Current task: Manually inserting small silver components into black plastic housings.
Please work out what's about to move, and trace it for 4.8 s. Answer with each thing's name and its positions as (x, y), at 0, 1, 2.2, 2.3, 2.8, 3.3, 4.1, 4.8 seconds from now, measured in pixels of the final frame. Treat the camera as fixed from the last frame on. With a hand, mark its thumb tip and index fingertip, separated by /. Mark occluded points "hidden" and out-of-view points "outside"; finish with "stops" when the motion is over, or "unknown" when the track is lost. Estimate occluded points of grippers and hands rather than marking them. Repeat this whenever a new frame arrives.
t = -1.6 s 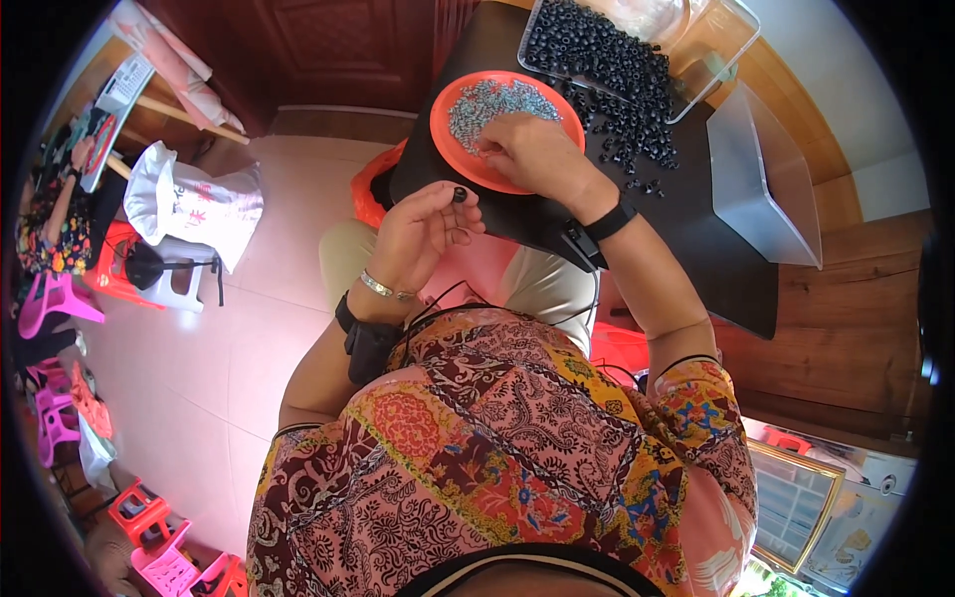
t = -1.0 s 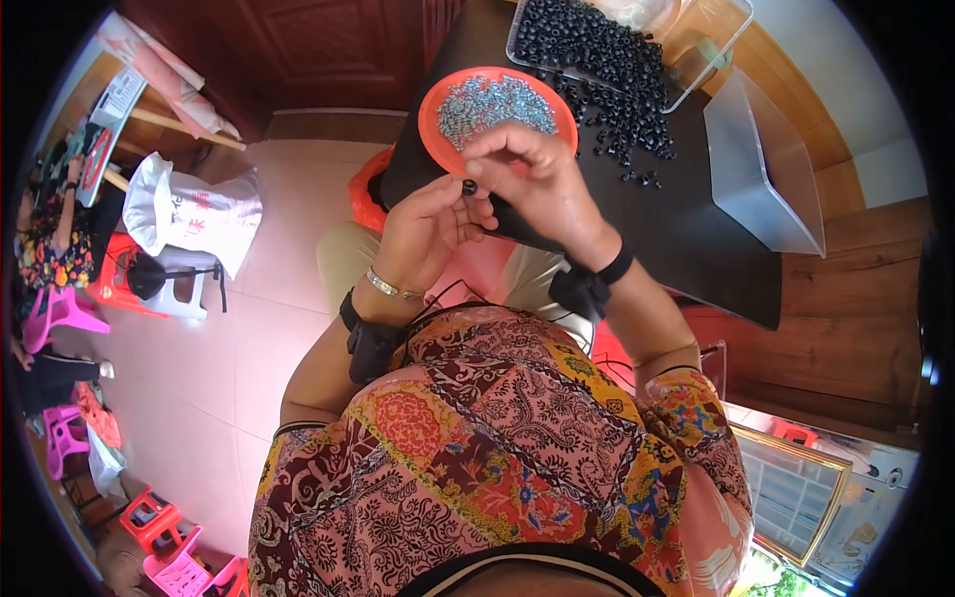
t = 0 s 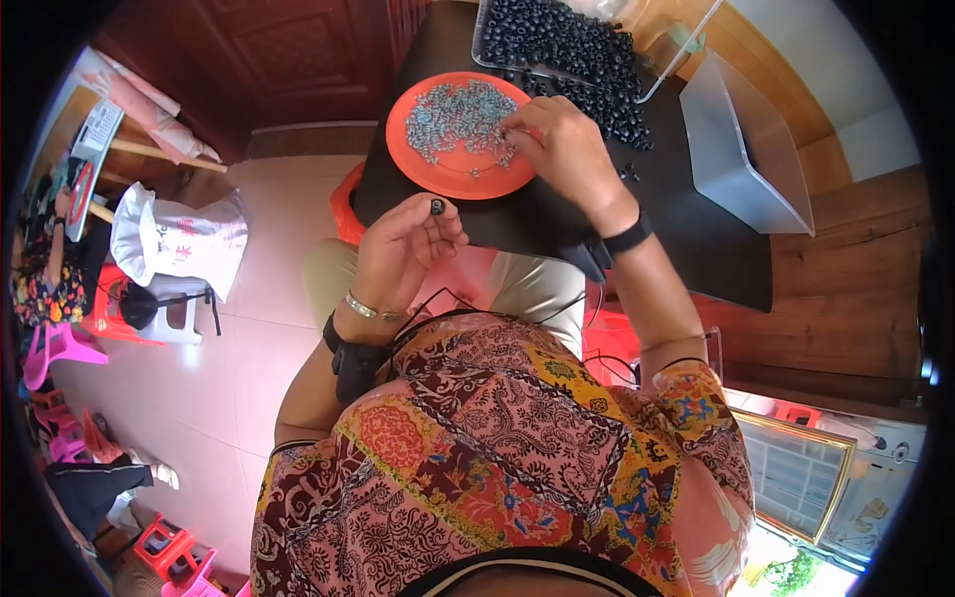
black plastic housing: (437, 206) (445, 194) (450, 189) (450, 189) (452, 190) (466, 194) stops
small black plastic cap: (501, 134) (491, 139) (464, 169) (457, 176) (457, 189) (469, 193) (468, 197) hidden
small silver component: (437, 204) (445, 192) (450, 187) (450, 188) hidden hidden hidden hidden
left hand: (420, 201)/(444, 212) (430, 188)/(453, 198) (431, 187)/(461, 192) (435, 186)/(462, 192) (434, 182)/(462, 186) (446, 186)/(478, 189) (446, 191)/(473, 195) (450, 189)/(481, 184)
right hand: (519, 136)/(515, 126) (500, 135)/(483, 127) (474, 177)/(464, 162) (467, 186)/(460, 171) (468, 199)/(457, 176) (480, 199)/(471, 180) (467, 214)/(477, 189) (466, 207)/(473, 190)

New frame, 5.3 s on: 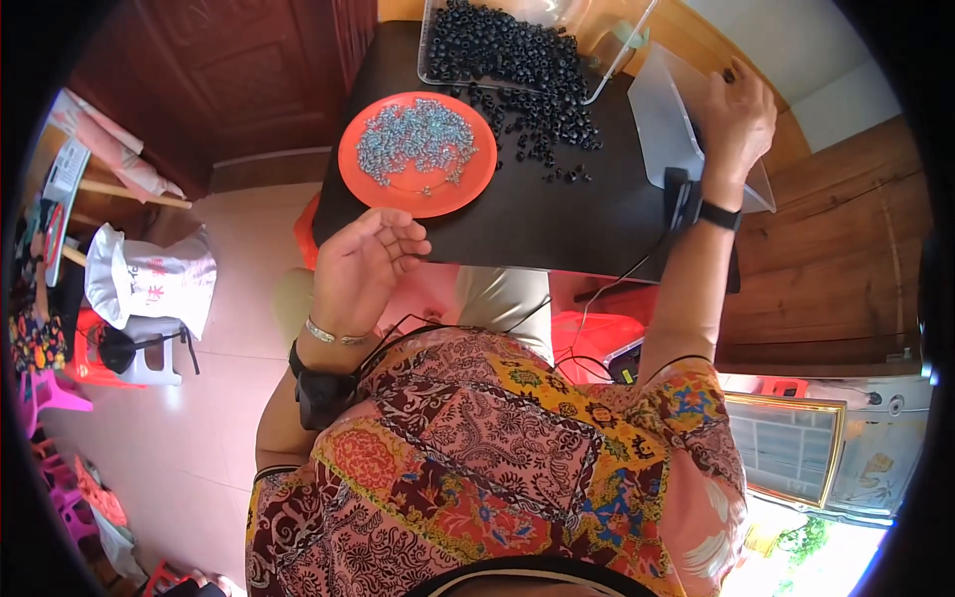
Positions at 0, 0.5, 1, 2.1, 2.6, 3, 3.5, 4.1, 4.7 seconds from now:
black plastic housing: (586, 178) (574, 169) (493, 185) (373, 225) (360, 225) (361, 222) (357, 225) (387, 214) (402, 217)
small silver component: hidden hidden hidden hidden hidden hidden hidden (404, 163) (408, 189)
left hand: (373, 215)/(403, 222) (373, 218)/(400, 226) (416, 211)/(443, 222) (375, 221)/(397, 223) (359, 219)/(380, 227) (359, 217)/(379, 225) (355, 218)/(378, 227) (383, 205)/(407, 213) (393, 218)/(424, 215)
right hand: (719, 74)/(730, 66) (578, 179)/(578, 162) (506, 194)/(494, 177) (414, 179)/(395, 172) (454, 173)/(414, 176) (429, 154)/(422, 153) (398, 172)/(394, 170) (418, 170)/(404, 162) (416, 225)/(415, 214)

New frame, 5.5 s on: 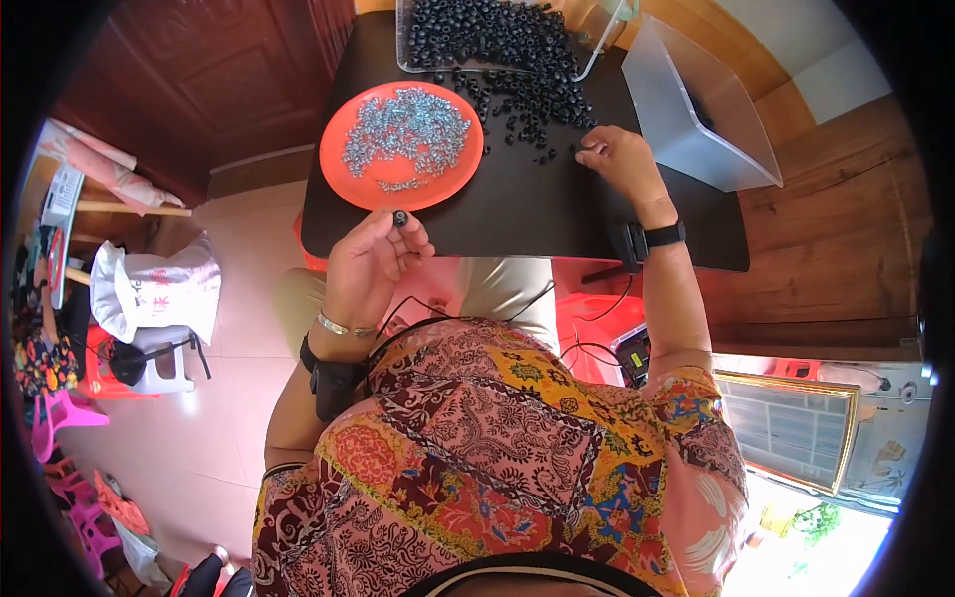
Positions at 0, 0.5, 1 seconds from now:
black plastic housing: (400, 218) (413, 211) (426, 201)
small black plastic cap: (575, 149) (509, 148) (430, 189)
small silver component: (400, 216) (413, 210) (425, 199)
left hand: (384, 215)/(408, 226) (392, 206)/(418, 218) (405, 197)/(437, 203)
right hand: (584, 153)/(586, 144) (518, 138)/(507, 139) (450, 178)/(438, 171)

